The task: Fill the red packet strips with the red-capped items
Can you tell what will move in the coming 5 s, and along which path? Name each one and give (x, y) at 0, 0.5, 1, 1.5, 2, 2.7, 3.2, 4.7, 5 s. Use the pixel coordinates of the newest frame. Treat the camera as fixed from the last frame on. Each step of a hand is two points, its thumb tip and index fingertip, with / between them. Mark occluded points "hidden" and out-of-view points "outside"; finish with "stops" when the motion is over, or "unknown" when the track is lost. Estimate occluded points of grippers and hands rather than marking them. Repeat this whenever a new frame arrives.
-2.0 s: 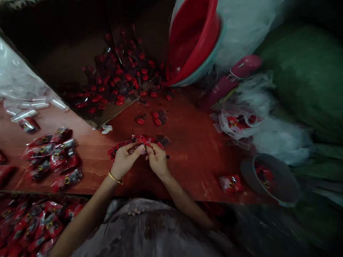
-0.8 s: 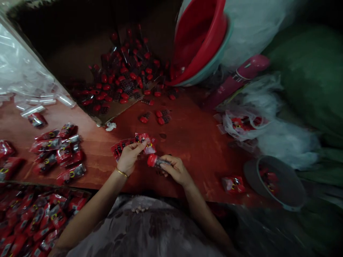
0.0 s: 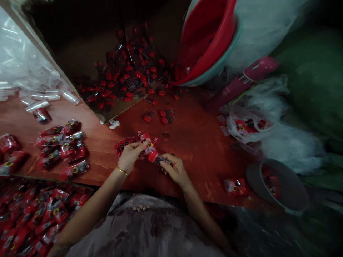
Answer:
red printed plastic packet: (147, 143) (149, 144) (153, 142) (152, 140) (148, 140) (158, 156) (153, 153) (156, 156) (153, 149)
red-capped clear container: (158, 158) (159, 155) (159, 152) (160, 154) (168, 148) (180, 143) (177, 139) (171, 165) (167, 159)
left hand: (151, 142)/(148, 149) (155, 149)/(151, 148) (152, 143)/(152, 150) (152, 143)/(150, 151) (147, 144)/(145, 152) (159, 157)/(157, 150) (153, 148)/(151, 152) (157, 151)/(155, 153) (159, 152)/(156, 148)
right hand: (160, 162)/(158, 163) (162, 156)/(159, 159) (162, 153)/(158, 155) (165, 156)/(160, 156) (171, 153)/(168, 151) (165, 152)/(164, 152) (184, 145)/(171, 138) (171, 168)/(172, 165) (167, 163)/(168, 159)

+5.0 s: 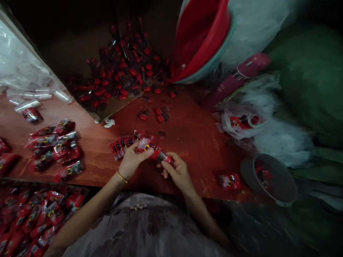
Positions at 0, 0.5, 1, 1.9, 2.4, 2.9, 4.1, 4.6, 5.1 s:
red printed plastic packet: (148, 148) (147, 148) (145, 150) (147, 152) hidden hidden (89, 143) stops
red-capped clear container: (162, 157) (156, 152) (152, 151) (148, 155) hidden hidden hidden hidden hidden
bunch of red-capped containers: hidden hidden hidden hidden hidden hidden (147, 86) (148, 85) (151, 96)
left hand: (154, 150)/(151, 146) (155, 149)/(153, 151) (155, 150)/(153, 152) (149, 156)/(150, 156) unknown
right hand: (162, 161)/(164, 157) (162, 154)/(159, 154) (157, 152)/(158, 156) (147, 163)/(150, 154) (144, 110)/(151, 102) (147, 114)/(148, 104) (139, 98)/(139, 98) (100, 89)/(93, 90) (134, 100)/(129, 98)

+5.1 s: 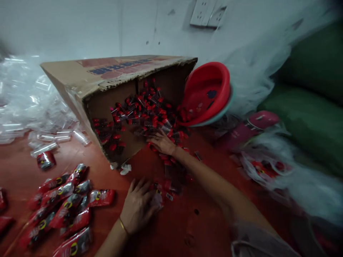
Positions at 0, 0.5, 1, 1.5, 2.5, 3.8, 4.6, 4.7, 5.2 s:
red-capped clear container: hidden (223, 214) outside (241, 254) (223, 245) outside stops
bunch of red-capped containers: (167, 139) (187, 164) stops
left hand: (159, 206)/(158, 192) (181, 216)/(178, 195) (218, 240)/(210, 226) (213, 234)/(205, 224) (210, 234)/(203, 223) (170, 186)/(170, 187) (185, 208)/(182, 200) (185, 212)/(182, 210) (192, 215)/(185, 207)
right hand: (152, 143)/(147, 141) (199, 197)/(196, 184) (216, 234)/(213, 203) (212, 240)/(209, 208) (199, 233)/(199, 205) (179, 192)/(182, 179) (192, 208)/(185, 203) (192, 207)/(186, 203) (188, 210)/(185, 216)

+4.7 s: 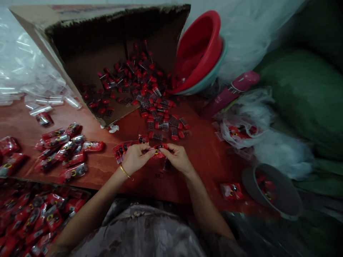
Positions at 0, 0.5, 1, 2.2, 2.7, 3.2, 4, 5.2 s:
red printed plastic packet: (158, 151) (156, 146) (151, 151) (142, 154) (142, 153) (142, 152) (142, 153) (144, 150)
red-capped clear container: (167, 165) (167, 165) (167, 165) (168, 161) (166, 163) (168, 160) (168, 165) (156, 160)
left hand: (154, 150)/(154, 151) (157, 150)/(156, 149) (151, 157)/(151, 163) (146, 153)/(145, 155) (145, 151)/(142, 156) (146, 150)/(142, 155) (145, 150)/(142, 155) (150, 154)/(151, 155)
right hand: (161, 148)/(158, 147) (158, 150)/(156, 155) (153, 158)/(152, 163) (169, 162)/(166, 153) (171, 161)/(172, 156) (169, 165)/(171, 159) (169, 169)/(169, 161) (154, 165)/(155, 158)

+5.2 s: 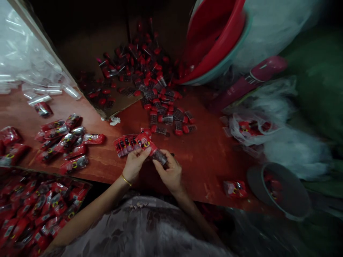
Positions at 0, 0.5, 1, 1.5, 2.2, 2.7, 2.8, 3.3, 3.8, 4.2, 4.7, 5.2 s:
red printed plastic packet: (146, 144) (142, 144) (145, 140) (136, 145) (79, 153) (25, 159) stops
red-capped clear container: (158, 156) (155, 157) (154, 153) (144, 154) hidden hidden hidden hidden hidden hidden hidden hidden
red printed plastic packet: hidden hidden hidden hidden hidden hidden hidden (144, 138) (144, 138) (146, 139) (144, 138) (151, 136)
red-capped clear container: hidden hidden hidden hidden (156, 129) (168, 149) (168, 149) (167, 150) (166, 150) (167, 151) (168, 152) hidden
crumpled white paper scrap: (115, 121) (115, 121) (115, 121) (115, 121) (115, 121) (115, 121) (115, 121) (115, 121) (124, 119) stops
left hand: (152, 149)/(153, 150) (152, 147)/(151, 150) (150, 149)/(153, 154) (143, 145)/(145, 144) (46, 140)/(68, 138) (147, 139)/(149, 131) (147, 139)/(148, 134) (122, 124)/(117, 123) (141, 133)/(140, 124) (147, 138)/(147, 136) (146, 135)/(147, 135) (149, 132)/(149, 132)
right hand: (155, 160)/(157, 153) (152, 160)/(153, 153) (151, 157)/(152, 149) (143, 159)/(144, 144) (157, 136)/(156, 127) (176, 152)/(169, 146) (174, 151)/(169, 146) (169, 151)/(164, 148) (169, 150)/(163, 148) (170, 150)/(164, 148) (168, 149)/(164, 146) (155, 138)/(153, 143)

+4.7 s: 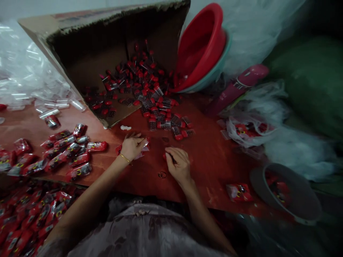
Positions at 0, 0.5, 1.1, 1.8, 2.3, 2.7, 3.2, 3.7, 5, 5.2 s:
red printed plastic packet: (144, 144) (150, 141) (155, 140) (153, 141) (148, 146) (149, 146) (153, 151) (153, 150) (151, 145) (152, 144)
red-capped clear container: (167, 156) hidden hidden hidden (171, 154) (171, 153) (167, 164) (167, 163) (163, 159) (164, 156)
left hand: (146, 141)/(147, 141) (148, 138)/(148, 138) (151, 145)/(147, 148) (155, 143)/(153, 142) (148, 141)/(146, 142) (148, 143)/(146, 145) (154, 148)/(153, 149) (159, 156)/(155, 152) (154, 150)/(150, 156) (158, 153)/(151, 155)
right hand: (167, 154)/(163, 151) (154, 143)/(152, 148) (161, 142)/(158, 148) (158, 144)/(153, 146) (183, 156)/(172, 145) (173, 157)/(170, 152) (167, 166)/(165, 167) (165, 163)/(162, 165) (163, 159)/(159, 160) (163, 158)/(160, 159)

